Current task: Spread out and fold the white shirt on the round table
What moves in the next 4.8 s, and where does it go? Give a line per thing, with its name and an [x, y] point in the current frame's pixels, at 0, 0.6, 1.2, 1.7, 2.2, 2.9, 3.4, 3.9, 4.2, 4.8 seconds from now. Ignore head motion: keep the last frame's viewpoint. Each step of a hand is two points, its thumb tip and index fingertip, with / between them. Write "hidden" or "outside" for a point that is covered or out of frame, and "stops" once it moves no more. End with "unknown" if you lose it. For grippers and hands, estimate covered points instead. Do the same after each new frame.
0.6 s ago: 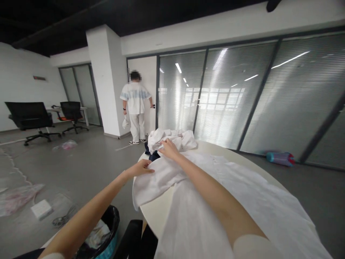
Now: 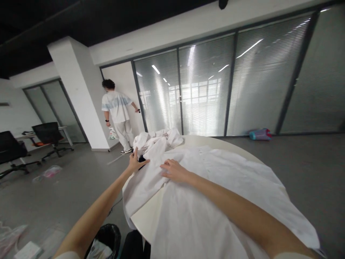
white button-up shirt: [210, 198] [206, 197] [204, 195] [204, 195] [206, 202] [208, 205] [215, 222] [223, 243] stops
left hand: [149, 161]/[136, 148] [154, 158]/[147, 151] [157, 154]/[151, 148] [150, 156]/[143, 149] [142, 171]/[138, 171] [145, 173]/[144, 169] unknown
right hand: [161, 176]/[160, 168] [160, 186]/[157, 173] [158, 191]/[155, 180] [164, 175]/[161, 167] [194, 174]/[194, 166] [195, 176]/[195, 167] [195, 176]/[194, 167] [192, 168]/[192, 165] [175, 160]/[174, 158] [160, 146]/[165, 133]

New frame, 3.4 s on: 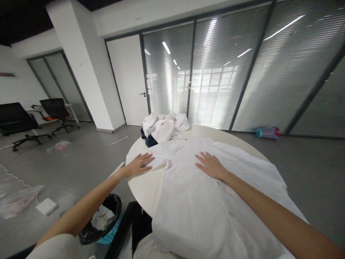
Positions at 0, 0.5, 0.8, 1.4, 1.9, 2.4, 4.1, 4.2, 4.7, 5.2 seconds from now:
white button-up shirt: [210, 205] [213, 227] stops
white long-sleeved shirt: [163, 129] [163, 129] [163, 129] [162, 126] [163, 129] [168, 138] hidden [189, 168] [180, 164] [196, 171]
right hand: [196, 164]/[196, 155] [194, 156]/[194, 153] [178, 146]/[177, 144] [164, 131]/[170, 118] [169, 133]/[169, 130] [193, 147]/[190, 149] [258, 169]/[260, 161] [250, 164]/[251, 156] [175, 138]/[174, 138] [237, 179]/[243, 177]

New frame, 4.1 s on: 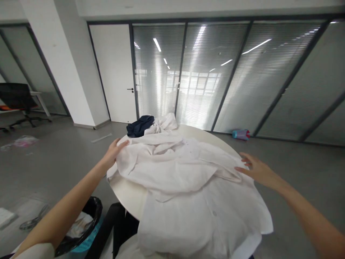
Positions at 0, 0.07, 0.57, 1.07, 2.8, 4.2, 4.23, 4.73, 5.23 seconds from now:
white long-sleeved shirt: hidden [175, 166] [166, 162] [182, 168] [208, 168] [194, 173] [193, 169] [198, 179] [192, 180]
right hand: [234, 165]/[236, 158] [228, 161]/[229, 154] [163, 137]/[161, 137] [217, 174]/[222, 172] [239, 142]/[239, 143] [248, 132]/[246, 119] [260, 132]/[259, 119] [263, 199]/[255, 185] [217, 177]/[212, 174]

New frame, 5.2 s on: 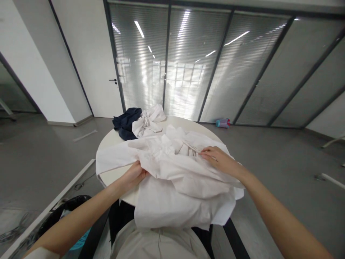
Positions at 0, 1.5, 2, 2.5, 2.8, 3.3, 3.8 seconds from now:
white long-sleeved shirt: [181, 164] hidden [172, 179] [174, 171] [176, 177] [178, 184] [179, 177]

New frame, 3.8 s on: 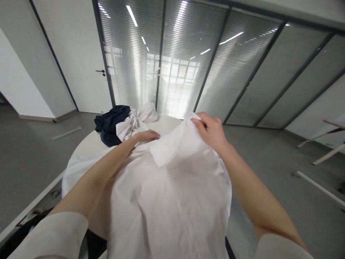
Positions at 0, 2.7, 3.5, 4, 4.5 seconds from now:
white long-sleeved shirt: [170, 194] [165, 197] [166, 197] [163, 195] [162, 188]
left hand: [162, 138]/[162, 139] [199, 174]/[199, 167] [195, 225]/[213, 209] [191, 148]/[194, 146] [174, 137]/[171, 135]
right hand: [192, 121]/[190, 122] [231, 162]/[229, 163] [246, 152]/[245, 150] [225, 180]/[226, 180] [225, 173]/[223, 170]

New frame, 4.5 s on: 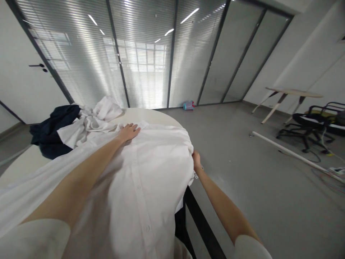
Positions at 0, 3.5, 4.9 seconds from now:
white long-sleeved shirt: [135, 183] [138, 199] [120, 179]
left hand: [139, 129]/[137, 127] outside/[102, 243] [21, 182]/[10, 191]
right hand: [192, 151]/[190, 149] [207, 179]/[206, 166] [65, 154]/[67, 154]

